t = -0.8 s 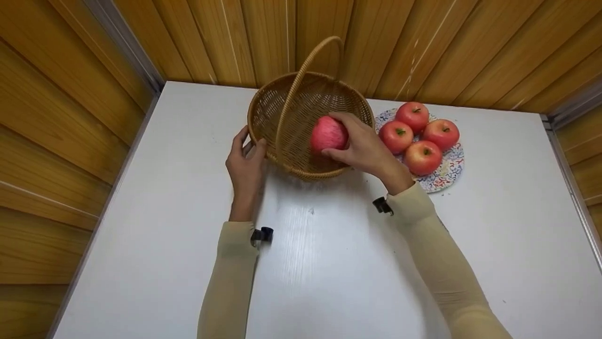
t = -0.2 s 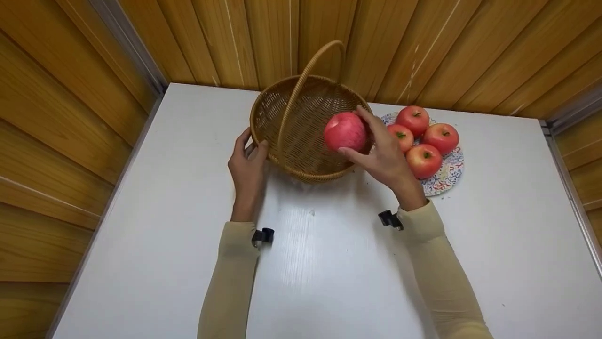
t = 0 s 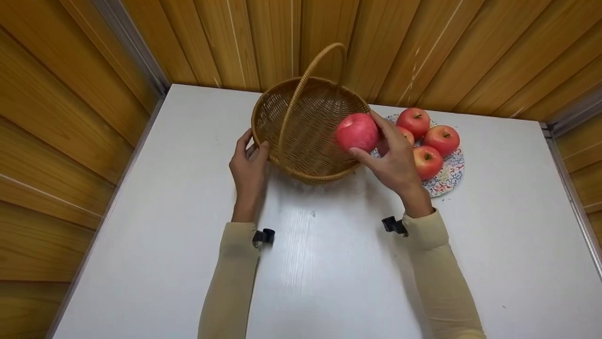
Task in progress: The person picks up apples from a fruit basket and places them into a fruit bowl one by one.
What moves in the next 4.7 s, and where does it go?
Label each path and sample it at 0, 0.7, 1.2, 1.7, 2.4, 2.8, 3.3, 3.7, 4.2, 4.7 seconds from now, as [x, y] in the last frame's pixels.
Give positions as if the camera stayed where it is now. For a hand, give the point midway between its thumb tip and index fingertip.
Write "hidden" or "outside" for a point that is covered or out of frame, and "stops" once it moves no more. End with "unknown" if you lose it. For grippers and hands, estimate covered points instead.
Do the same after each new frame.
pinkish-red apple: [357, 134] [409, 134] [448, 136] [471, 143] [466, 155] [466, 159] [466, 160] stops
right hand: [365, 133] [420, 136] [459, 140] [482, 147] [478, 156] [476, 161] [476, 164] [475, 166] stops

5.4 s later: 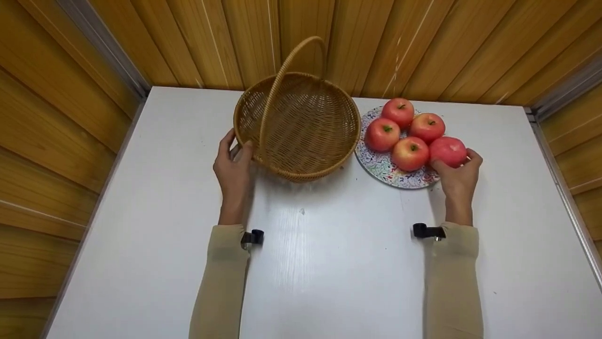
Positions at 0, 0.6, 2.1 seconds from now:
right hand: [456, 157] [461, 154] [470, 142]

